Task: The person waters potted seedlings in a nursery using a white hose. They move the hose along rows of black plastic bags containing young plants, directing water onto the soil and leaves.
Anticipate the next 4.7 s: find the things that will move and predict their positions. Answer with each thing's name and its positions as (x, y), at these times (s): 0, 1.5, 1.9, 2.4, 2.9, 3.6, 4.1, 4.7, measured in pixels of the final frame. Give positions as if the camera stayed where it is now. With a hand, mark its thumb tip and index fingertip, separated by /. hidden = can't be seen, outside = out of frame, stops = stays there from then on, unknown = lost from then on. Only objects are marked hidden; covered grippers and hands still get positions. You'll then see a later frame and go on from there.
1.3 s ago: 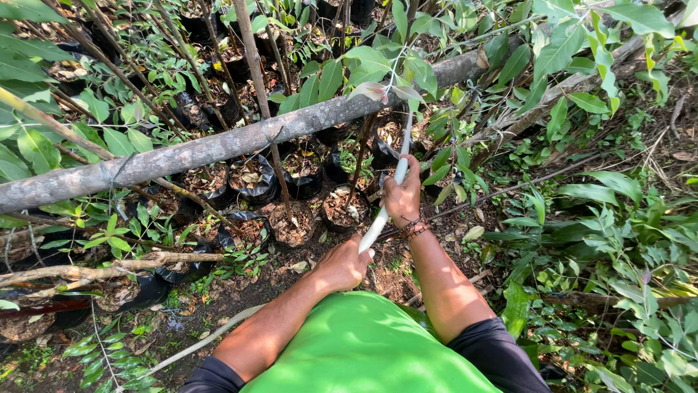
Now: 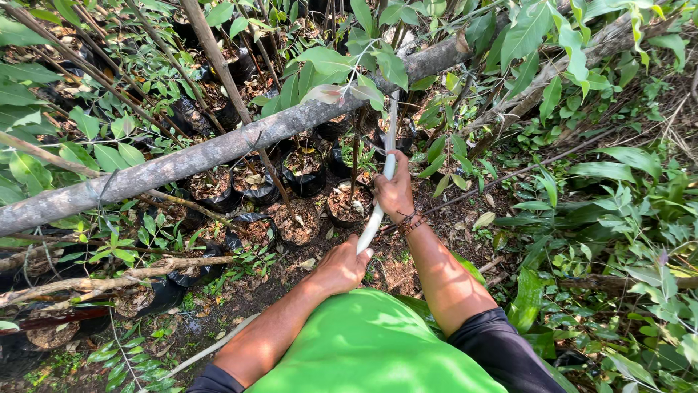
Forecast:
left hand: (367, 255)/(359, 251) (359, 255)/(347, 251) (361, 255)/(352, 252) (362, 255)/(350, 250) (360, 257)/(347, 246) (361, 253)/(346, 241) (362, 252)/(348, 242) (360, 254)/(349, 248)
right hand: (376, 176)/(389, 152) (363, 177)/(372, 151) stops

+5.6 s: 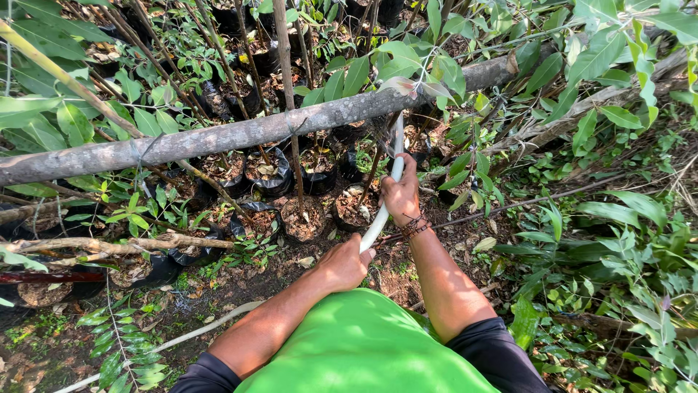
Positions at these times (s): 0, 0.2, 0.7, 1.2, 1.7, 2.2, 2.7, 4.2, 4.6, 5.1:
white garden hose: (375, 227) (374, 227) (371, 228) (351, 226) (346, 225) (342, 237) (334, 250) (328, 254) stops
left hand: (370, 255)/(358, 251) (369, 255)/(357, 248) (366, 255)/(355, 252) (351, 254)/(340, 255) (344, 255)/(333, 255) (341, 264)/(332, 261) (336, 273)/(329, 275) (326, 278)/(322, 281) (330, 280)/(324, 287) (328, 284)/(323, 289)
right hand: (386, 179)/(397, 157) (385, 179)/(397, 157) (382, 182)/(394, 160) (353, 178)/(361, 153) (348, 179)/(356, 153) (342, 184)/(351, 166) (334, 192)/(344, 174) (326, 198)/(337, 176) (325, 200)/(335, 180) (321, 203)/(329, 182)

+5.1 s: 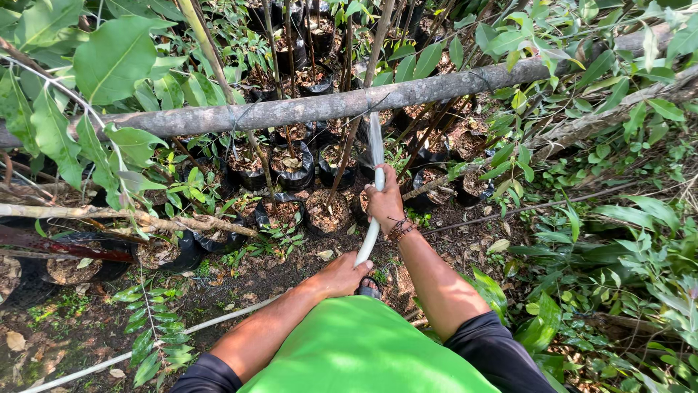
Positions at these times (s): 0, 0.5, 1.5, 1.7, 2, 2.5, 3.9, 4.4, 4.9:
white garden hose: (369, 240) (367, 239) (368, 237) (368, 238) (369, 239) (367, 241) (384, 186) (364, 258) (363, 233)
left hand: (369, 265)/(361, 271) (368, 263)/(359, 270) (366, 260)/(358, 263) (366, 260)/(358, 262) (365, 261)/(357, 266) (364, 262)/(356, 267) (398, 252)/(419, 254) unknown
right hand: (367, 187)/(375, 167) (366, 186)/(375, 166) (368, 184)/(379, 165) (369, 187)/(380, 166) (374, 192)/(384, 174) (372, 193)/(381, 177) (378, 184)/(381, 173) (374, 195)/(384, 180) (367, 189)/(377, 173)

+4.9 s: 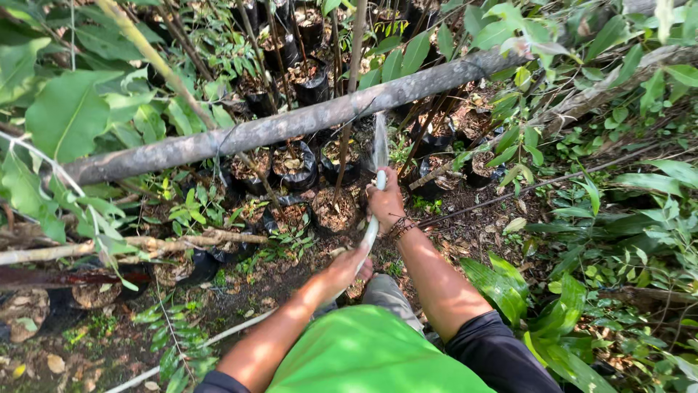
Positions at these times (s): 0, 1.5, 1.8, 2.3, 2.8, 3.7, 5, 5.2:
white garden hose: (370, 235) (376, 219) (372, 216) (381, 211) (383, 211) (386, 209) (388, 216) (386, 216)
left hand: (364, 242)/(366, 264) (379, 230)/(372, 248) (375, 229)/(368, 247) (385, 223)/(376, 241) (386, 223)/(381, 237) (389, 219)/(380, 237) (392, 230)/(386, 246) (389, 230)/(386, 246)
right hand: (369, 190)/(378, 172) (372, 166)/(380, 146) (369, 164)/(378, 143) (375, 158)/(384, 137) (378, 160)/(385, 141) (380, 156)/(389, 136) (380, 166)/(386, 146) (379, 166)/(385, 146)

